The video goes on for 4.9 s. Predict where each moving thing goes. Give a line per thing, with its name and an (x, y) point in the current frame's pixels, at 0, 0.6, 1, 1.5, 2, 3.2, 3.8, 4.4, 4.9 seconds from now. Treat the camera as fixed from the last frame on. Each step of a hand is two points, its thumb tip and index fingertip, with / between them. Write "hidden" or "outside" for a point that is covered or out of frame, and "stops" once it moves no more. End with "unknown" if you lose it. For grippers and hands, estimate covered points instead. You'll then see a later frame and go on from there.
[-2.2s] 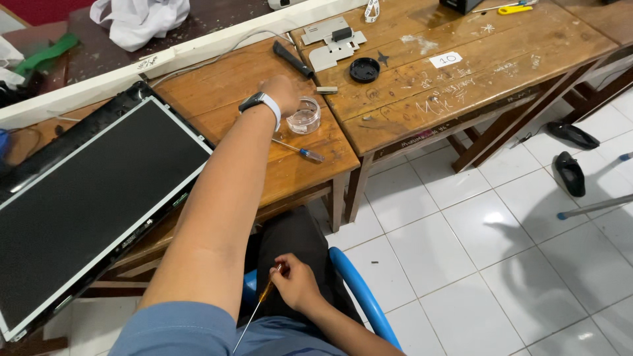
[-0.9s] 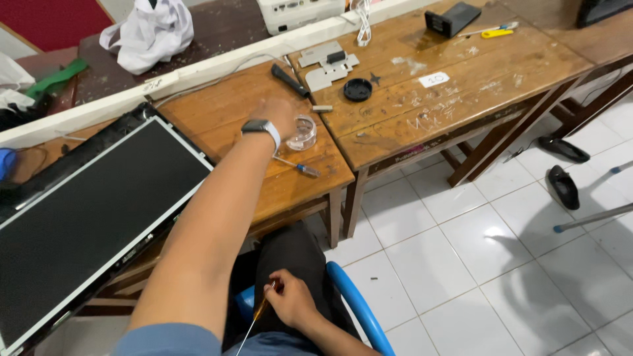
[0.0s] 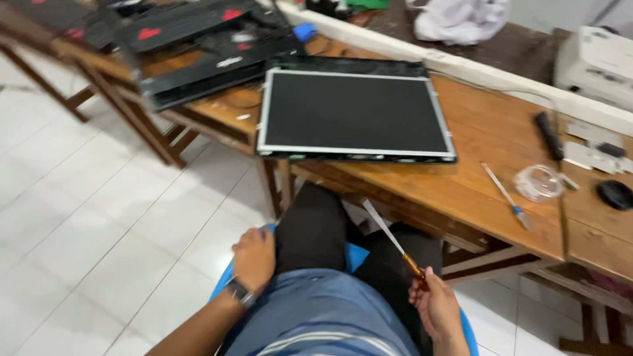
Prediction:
LCD panel in black casing: (351, 111) (351, 111) (356, 114) (353, 112) (354, 113) (353, 103) (353, 103) (353, 103) (362, 118)
orange-handled screwdriver: (408, 262) (404, 284) (483, 232) (535, 196) (525, 146) (524, 138) stops
blue-handled screwdriver: (510, 202) (510, 202) (510, 202) (510, 202) (510, 202) (511, 199) (555, 116) hidden hidden
left hand: (265, 241)/(265, 234) (273, 236)/(268, 223) (262, 133)/(255, 132) (266, 131)/(267, 137) (268, 132)/(272, 135) (275, 245)/(261, 234) (274, 248)/(266, 241) (270, 207)/(274, 217) (281, 158)/(294, 163)
right hand: (429, 269)/(416, 272) (378, 293)/(391, 284) (471, 253)/(474, 250) (531, 213)/(535, 215) (519, 156)/(523, 169) (518, 218)/(520, 214) (554, 148)/(560, 139) (435, 211)/(430, 218) (396, 267)/(396, 258)

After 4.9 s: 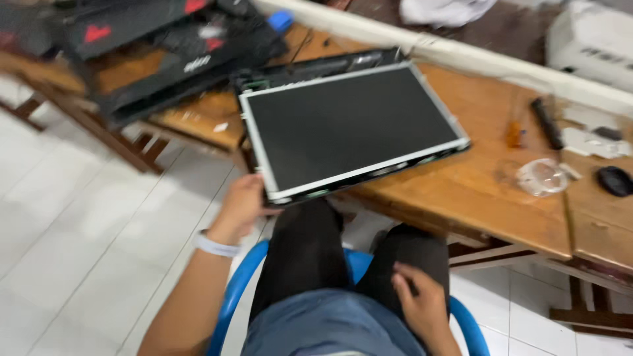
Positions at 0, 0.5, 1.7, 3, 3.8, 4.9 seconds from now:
LCD panel in black casing: (348, 127) (372, 139) (383, 131) (385, 132) (402, 134) (381, 126)
orange-handled screwdriver: (514, 128) (514, 128) (514, 128) (517, 123) hidden (434, 174)
left hand: (262, 175)/(278, 178) (319, 224)/(323, 234) (292, 193)/(294, 194) (326, 241)/(327, 218) (363, 232)/(366, 222) (354, 231)/(361, 220)
right hand: (397, 278)/(395, 268) (407, 232)/(406, 218) (442, 214)/(439, 206) (508, 133)/(523, 140) (510, 141)/(514, 137) (450, 171)/(463, 131)

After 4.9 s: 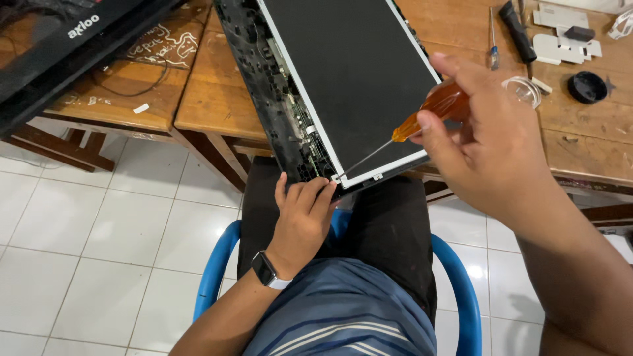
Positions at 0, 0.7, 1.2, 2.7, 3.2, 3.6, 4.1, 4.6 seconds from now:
LCD panel in black casing: (336, 74) (326, 72) (350, 72) stops
orange-handled screwdriver: (408, 129) (380, 141) (395, 133) (376, 143) (360, 150) (370, 132) (377, 120) (352, 128)
left hand: (330, 200)/(335, 187) (334, 202)/(336, 188) (344, 201)/(332, 177) (367, 161)/(356, 175) (362, 166)/(337, 182) (347, 159)/(332, 172) (341, 159)/(319, 177) (326, 162)/(315, 178)
right hand: (427, 119)/(437, 65) (379, 115)/(367, 102) (387, 124)/(381, 134) (372, 117)/(395, 100) (358, 136)/(360, 106) (352, 68)/(371, 116) (342, 77)/(361, 104) (305, 93)/(336, 112)

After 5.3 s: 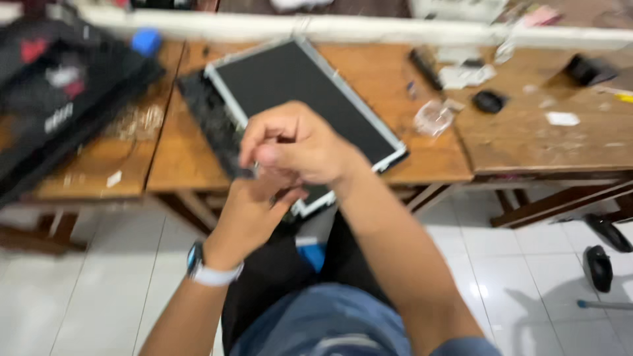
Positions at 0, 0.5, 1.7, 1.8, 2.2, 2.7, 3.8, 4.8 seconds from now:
orange-handled screwdriver: (272, 178) (264, 147) (290, 168) (292, 164) (283, 157) (293, 151) (287, 162) (290, 165)
left hand: (299, 192)/(297, 191) (268, 175)/(276, 191) (315, 181)/(300, 186) (304, 179)/(311, 183) (281, 186)/(270, 199) (293, 172)/(302, 176) (294, 176)/(283, 190) (295, 178)/(305, 166)
right hand: (250, 149)/(242, 156) (258, 130)/(239, 106) (279, 149)/(254, 140) (291, 133)/(255, 134) (243, 127)/(267, 141) (258, 122)/(263, 119) (244, 140)/(243, 132) (287, 122)/(303, 152)

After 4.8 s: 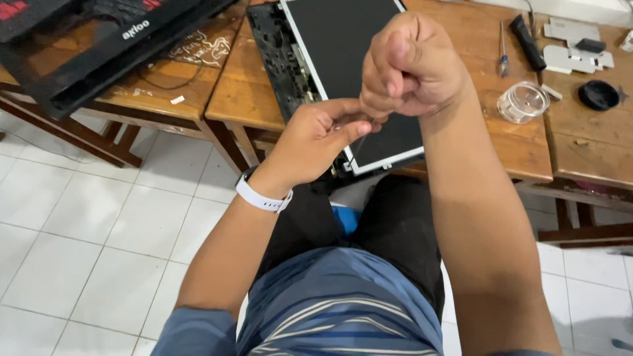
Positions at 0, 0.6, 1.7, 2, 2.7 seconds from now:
left hand: (371, 125)/(383, 115) (362, 116)/(382, 84) (393, 124)/(351, 106) (396, 126)/(363, 121) (347, 164)/(345, 171)
right hand: (398, 45)/(400, 91) (389, 71)/(385, 89) (367, 68)/(386, 73) (355, 87)/(377, 38) (396, 65)/(377, 24)

